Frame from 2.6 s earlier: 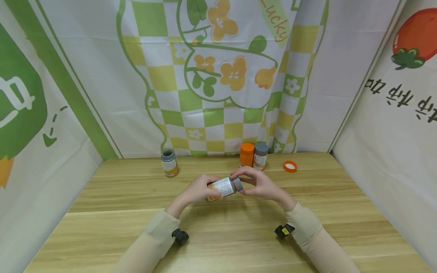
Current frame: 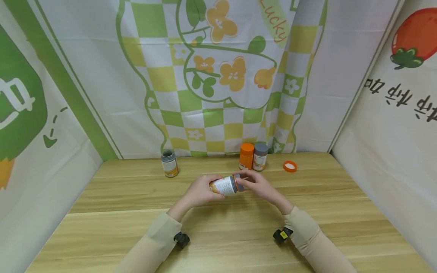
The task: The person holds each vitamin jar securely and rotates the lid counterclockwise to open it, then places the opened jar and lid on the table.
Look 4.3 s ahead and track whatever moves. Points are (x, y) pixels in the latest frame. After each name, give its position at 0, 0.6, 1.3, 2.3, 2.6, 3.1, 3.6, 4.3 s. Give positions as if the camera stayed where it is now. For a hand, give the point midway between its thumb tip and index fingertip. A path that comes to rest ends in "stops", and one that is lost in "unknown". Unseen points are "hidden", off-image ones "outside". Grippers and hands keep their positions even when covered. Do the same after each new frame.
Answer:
right hand: (230, 177) (229, 178) (229, 184) (230, 187) (229, 180) (230, 175) stops

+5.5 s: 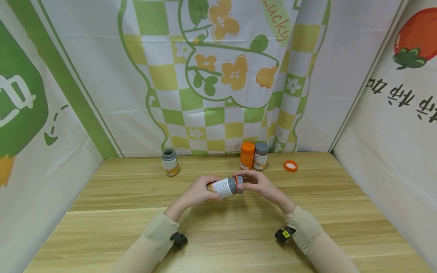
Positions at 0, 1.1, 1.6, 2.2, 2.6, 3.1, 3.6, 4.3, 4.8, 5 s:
gray vitamin jar with white and orange label: (222, 189) (218, 187) (215, 186) (211, 183) (208, 181) (205, 179) (201, 179) (195, 178) (191, 178) (189, 177)
gray lid with orange rim: (240, 184) (242, 181) (243, 180) (244, 179) (245, 179) (247, 179) (249, 180) (256, 178) (259, 177) (260, 176)
left hand: (217, 190) (214, 187) (211, 185) (207, 184) (203, 182) (200, 181) (197, 180) (192, 180) (188, 179) (187, 179)
right hand: (230, 179) (234, 176) (235, 176) (237, 176) (238, 176) (241, 177) (240, 177) (245, 174) (248, 173) (250, 173)

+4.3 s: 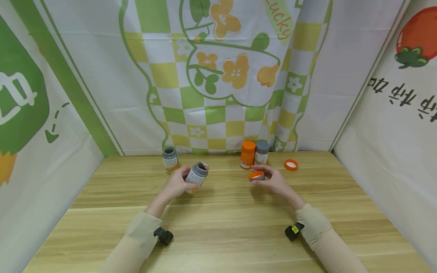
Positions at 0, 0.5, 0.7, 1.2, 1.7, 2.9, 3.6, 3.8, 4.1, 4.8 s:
gray vitamin jar with white and orange label: (196, 177) (192, 176) (190, 176) (184, 175) (180, 174) (171, 174) (169, 175) stops
gray lid with orange rim: (257, 177) (259, 176) (261, 175) (265, 174) (268, 174) (279, 174) (286, 174) (287, 174) (290, 174) (294, 173)
left hand: (193, 178) (189, 177) (187, 178) (182, 175) (178, 174) (169, 173) (167, 173) stops
right hand: (246, 173) (249, 172) (250, 171) (254, 171) (256, 171) (267, 171) (273, 172) (275, 172) (277, 172) (282, 171)

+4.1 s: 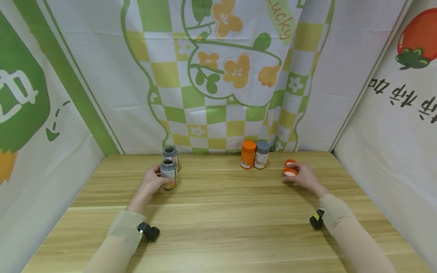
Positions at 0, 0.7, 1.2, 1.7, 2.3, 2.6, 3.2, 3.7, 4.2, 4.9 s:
left hand: (166, 173) (165, 171) (164, 172) (164, 172) (164, 172) (164, 172) (164, 172) (161, 172) (157, 168) (162, 165)
right hand: (277, 172) (282, 171) (284, 171) (284, 171) (285, 171) (286, 171) (286, 172) (285, 172) (286, 171) (281, 173)

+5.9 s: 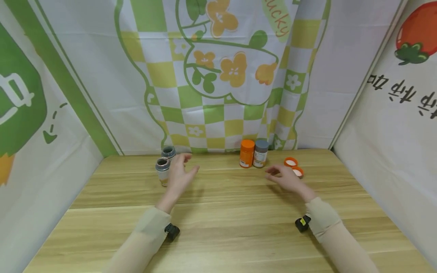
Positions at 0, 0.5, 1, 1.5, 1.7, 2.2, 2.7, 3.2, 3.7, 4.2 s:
left hand: (190, 161) (201, 157) (210, 155) (218, 155) (220, 155) (227, 154) (234, 155) (240, 154) stops
right hand: (259, 172) (255, 174) (253, 176) (250, 178) (249, 180) (249, 182) (248, 181) (249, 181) (250, 180) (255, 178)

